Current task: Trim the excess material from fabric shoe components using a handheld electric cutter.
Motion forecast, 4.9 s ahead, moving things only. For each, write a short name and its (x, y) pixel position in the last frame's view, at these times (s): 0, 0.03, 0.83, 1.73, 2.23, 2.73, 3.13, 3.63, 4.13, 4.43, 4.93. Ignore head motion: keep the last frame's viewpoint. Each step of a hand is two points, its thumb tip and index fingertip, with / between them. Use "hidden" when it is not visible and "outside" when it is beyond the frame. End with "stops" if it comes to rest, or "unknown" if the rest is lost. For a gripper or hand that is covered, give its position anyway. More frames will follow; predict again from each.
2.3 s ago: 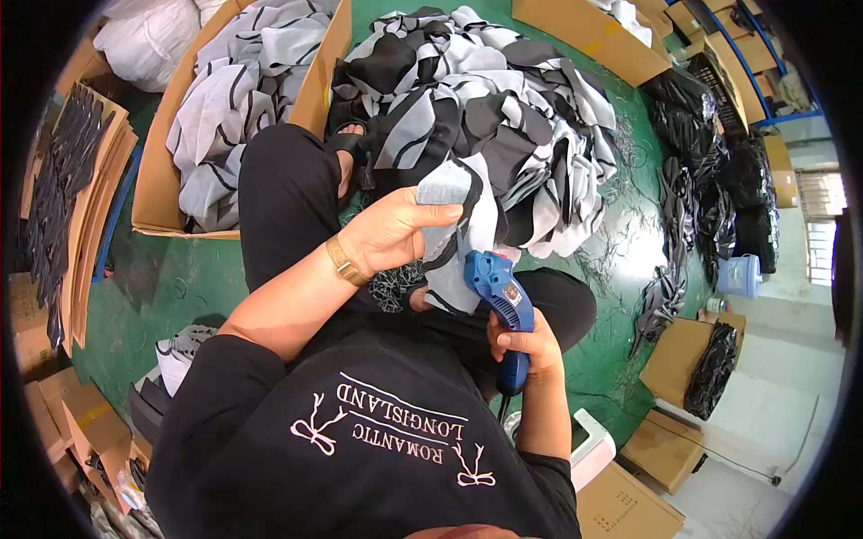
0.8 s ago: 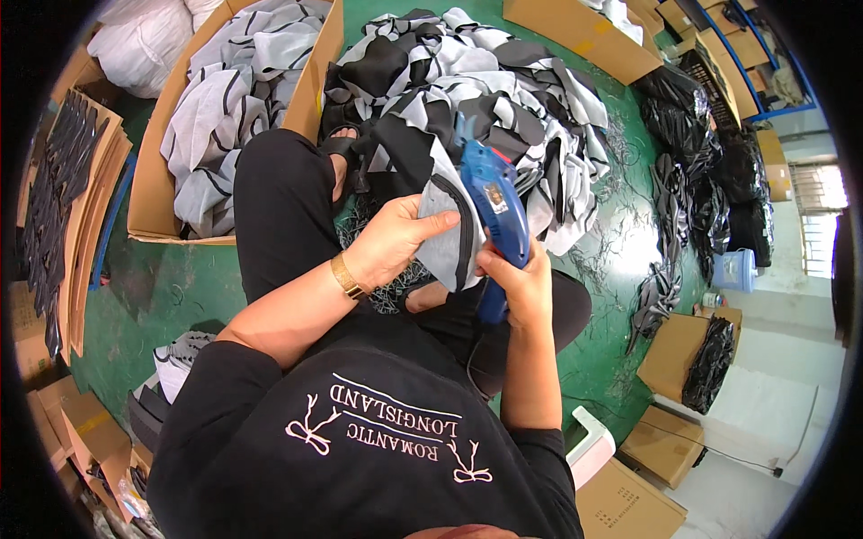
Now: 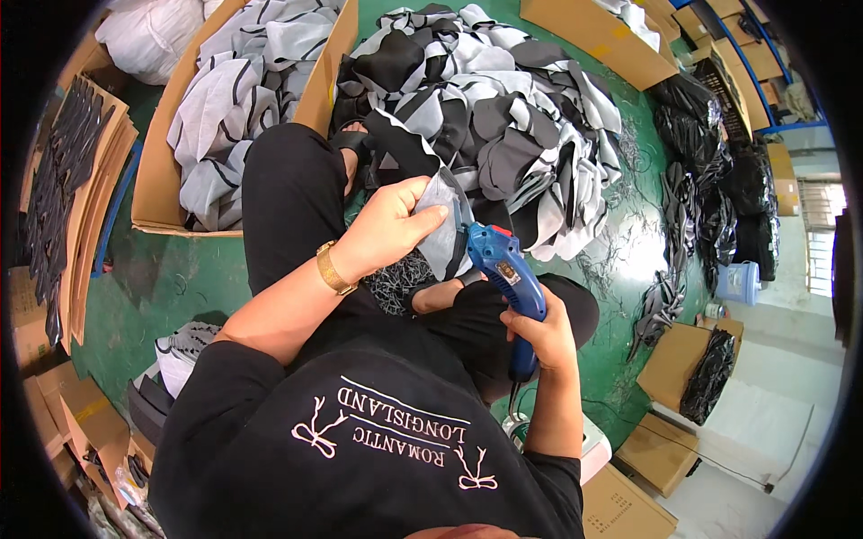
blue electric cutter: (516, 286) (516, 286) (520, 287) (516, 287) (516, 286) (514, 289) (521, 264) (525, 290) (502, 310) (498, 296) (573, 241)
grey and black fabric shoe upper: (434, 209) (434, 209) (427, 254) (426, 247) (427, 253) (425, 256) (431, 251) (438, 228) (439, 218) (440, 223) (404, 173)
left hand: (445, 211)/(453, 207) (444, 212)/(452, 208) (433, 239)/(439, 234) (435, 223)/(434, 224) (437, 231)/(440, 231) (439, 232)/(445, 227) (441, 231)/(454, 227) (448, 220)/(455, 194) (455, 220)/(461, 193) (456, 226)/(464, 197) (365, 133)/(366, 110)
right hand: (504, 316)/(507, 294) (503, 317)/(506, 295) (511, 324)/(510, 299) (506, 320)/(507, 300) (506, 323)/(505, 301) (504, 326)/(504, 303) (510, 302)/(508, 281) (517, 323)/(509, 310) (496, 347)/(486, 332) (496, 335)/(485, 323) (566, 265)/(553, 249)

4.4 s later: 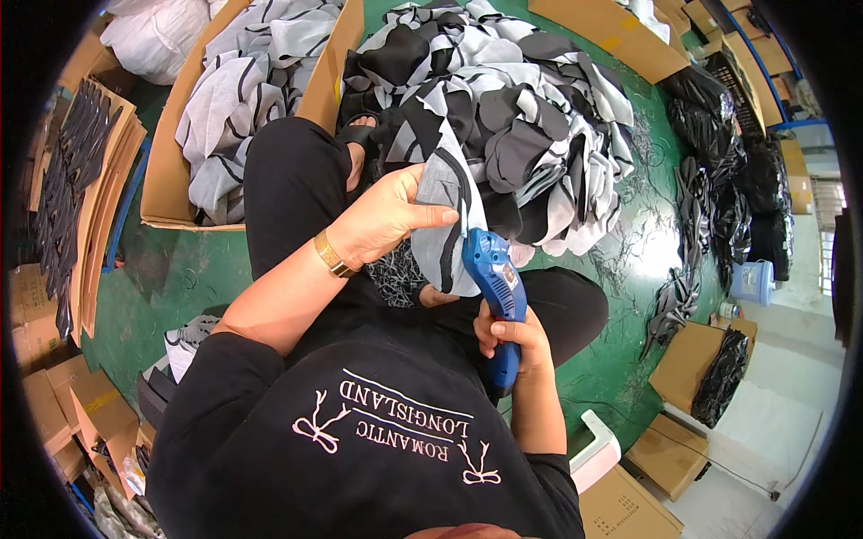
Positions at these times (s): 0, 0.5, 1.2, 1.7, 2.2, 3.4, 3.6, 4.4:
blue electric cutter: (500, 290) (579, 233) (601, 218) (589, 210) (519, 201) (459, 204) (454, 203) (450, 211)
grey and black fabric shoe upper: (445, 216) (408, 166) (205, 134) stops
grey and black fabric shoe upper: hidden hidden (423, 116) (424, 110) (473, 259) (419, 239) (408, 236) (393, 211)
left hand: (455, 216)/(464, 187) (360, 124)/(362, 102) (421, 135)/(411, 140) (402, 124)/(395, 123) (499, 239)/(495, 235) (419, 180)/(436, 183) (401, 161)/(433, 175) (414, 223)/(428, 201)
right hand: (497, 330)/(487, 318) (571, 258)/(558, 241) (596, 237)/(582, 222) (580, 225)/(571, 213) (504, 252)/(506, 199) (438, 238)/(456, 217) (434, 237)/(453, 216) (424, 252)/(453, 218)

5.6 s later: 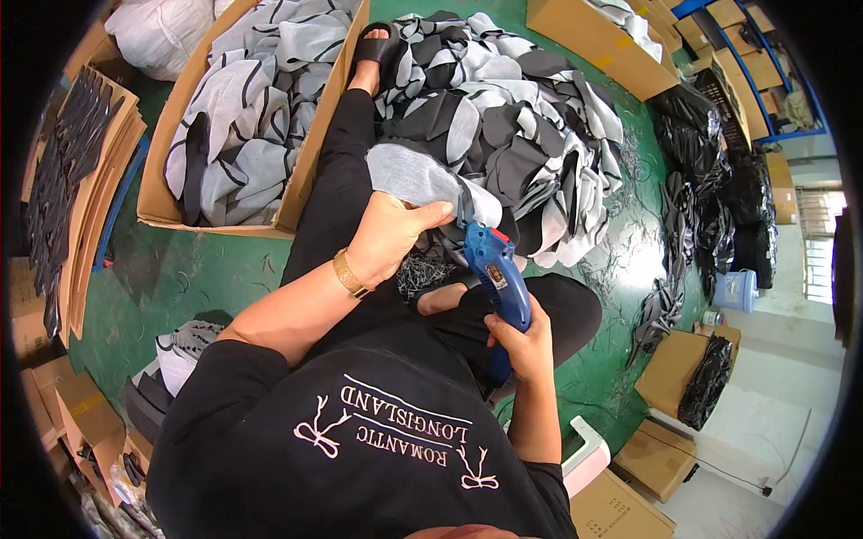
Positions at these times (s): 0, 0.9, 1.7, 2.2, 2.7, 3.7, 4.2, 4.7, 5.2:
blue electric cutter: (502, 286) (517, 281) (521, 284) (517, 304) (517, 299) (518, 219) (526, 298) (517, 298) (535, 295)
grey and black fabric shoe upper: (429, 185) (433, 200) (436, 204) (439, 199) (443, 208) (468, 259) (453, 245) (456, 247) (465, 235)
left hand: (448, 206)/(450, 199) (448, 238)/(456, 211) (445, 194)/(449, 181) (451, 190)/(456, 180) (458, 204)/(463, 189) (488, 253)/(497, 227) (479, 193)/(488, 188) (492, 211)/(504, 197) (490, 204)/(497, 193)
right hand: (488, 318)/(497, 300) (503, 314)/(505, 293) (507, 318)/(511, 296) (504, 338)/(506, 317) (505, 337)/(507, 314) (488, 257)/(507, 238) (518, 333)/(511, 316) (511, 337)/(500, 321) (529, 332)/(521, 318)

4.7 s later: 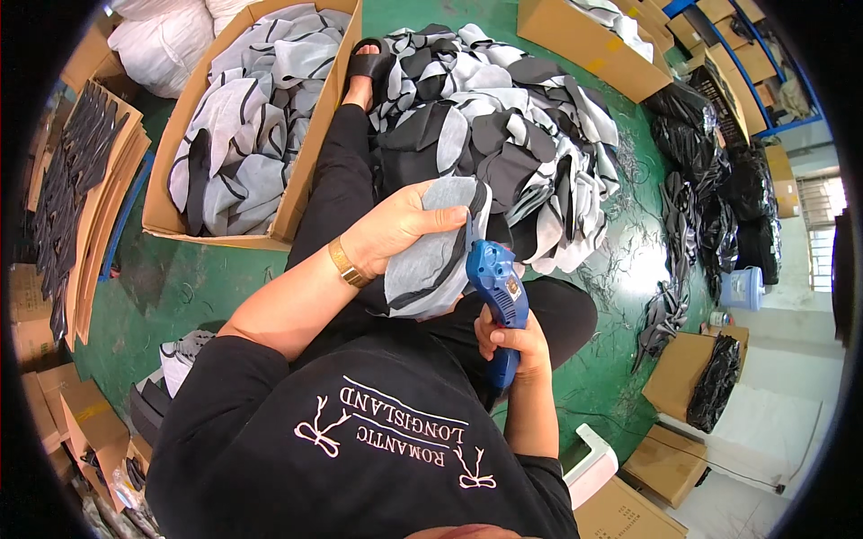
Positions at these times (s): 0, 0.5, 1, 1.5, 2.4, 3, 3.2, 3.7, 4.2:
blue electric cutter: (503, 299) (521, 295) (505, 308) (534, 276) (518, 295) (518, 287) (541, 254) (531, 259) (517, 297)
grey and black fabric shoe upper: (434, 248) (444, 236) (445, 242) (451, 234) (439, 231) (434, 243) (442, 242) (440, 245) (440, 235)
left hand: (467, 210)/(481, 197) (465, 204)/(474, 193) (469, 222)/(479, 195) (467, 214)/(479, 196) (455, 221)/(429, 224) (443, 256)/(426, 246) (453, 251)/(425, 246) (443, 202)/(459, 202) (450, 208)/(459, 208)
right hand: (497, 338)/(487, 322) (514, 332)/(509, 319) (501, 346)/(491, 330) (520, 311)/(514, 295) (506, 328)/(512, 302) (507, 319)/(510, 293) (512, 288)/(520, 268) (509, 294)/(514, 273) (505, 331)/(511, 304)

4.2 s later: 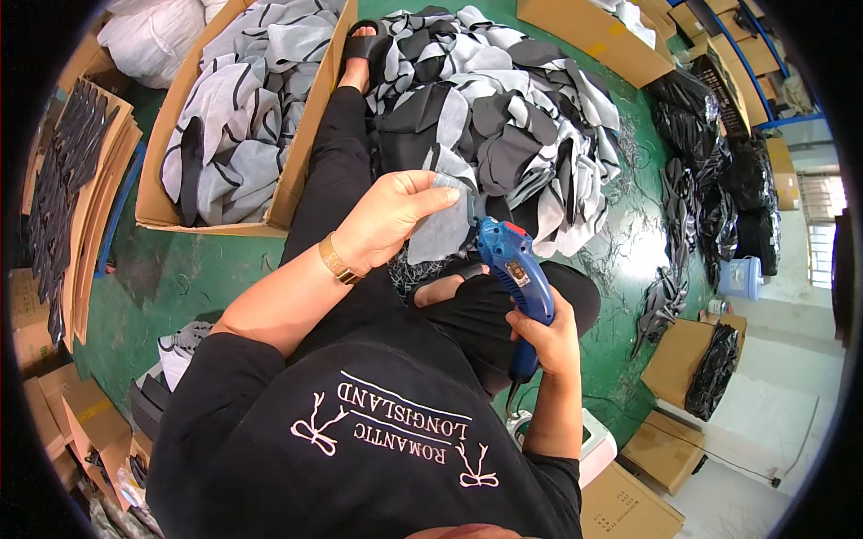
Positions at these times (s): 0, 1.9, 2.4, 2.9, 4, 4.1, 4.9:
blue electric cutter: (522, 283) (512, 279) (525, 278) (532, 213) (511, 217) (526, 234) (510, 282)
grey and black fabric shoe upper: (444, 220) (421, 178) (418, 183) (450, 206) (450, 222) (448, 216) (440, 204)
left hand: (454, 192)/(463, 192) (451, 190)/(450, 168) (454, 205)/(455, 181) (465, 238)/(474, 200) (460, 211)/(470, 206) (457, 210)/(466, 199) (448, 199)/(453, 188)
right hand: (509, 317)/(516, 290) (499, 316)/(505, 294) (514, 313)/(521, 286) (505, 251)/(518, 229) (495, 256)/(504, 237) (508, 265)/(513, 246) (499, 315)/(507, 294)

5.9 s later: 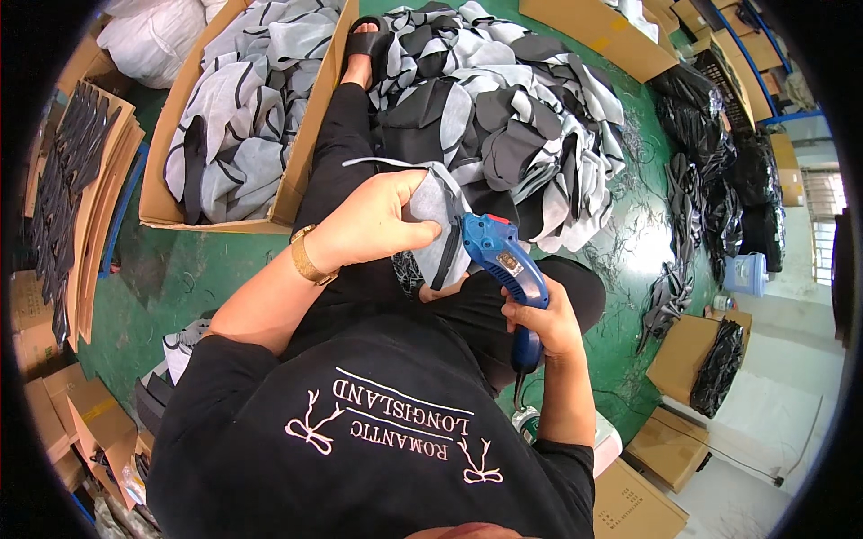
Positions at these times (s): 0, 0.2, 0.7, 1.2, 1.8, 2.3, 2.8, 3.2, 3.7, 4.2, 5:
blue electric cutter: (514, 274) (512, 275) (509, 251) (589, 216) (573, 214) (554, 200) (498, 183) (516, 249) (509, 259) (526, 250) (525, 267)
grey and black fabric shoe upper: (437, 226) (433, 240) (425, 238) (243, 105) (219, 126) stops
grey and black fabric shoe upper: (441, 119) (441, 119) (441, 119) (441, 119) (441, 114) (469, 137) (456, 170) (405, 128) (407, 131) (415, 140) (421, 150)
left hand: (436, 230)/(450, 208) (431, 241)/(449, 223) (412, 243)/(432, 231) (205, 124)/(207, 114) (439, 136)/(430, 136) (469, 146)/(470, 149) (471, 180)/(475, 172) (432, 151)/(435, 141) (438, 158)/(439, 141) (445, 172)/(447, 155) (447, 188)/(450, 161)
right hand: (505, 311)/(505, 287) (505, 314)/(503, 289) (501, 290)/(495, 273) (580, 233)/(568, 219) (568, 229)/(557, 222) (539, 218)/(538, 210) (488, 220)/(501, 203) (500, 285)/(507, 264) (492, 295)/(501, 273) (507, 292)/(514, 271) (511, 304)/(517, 278)

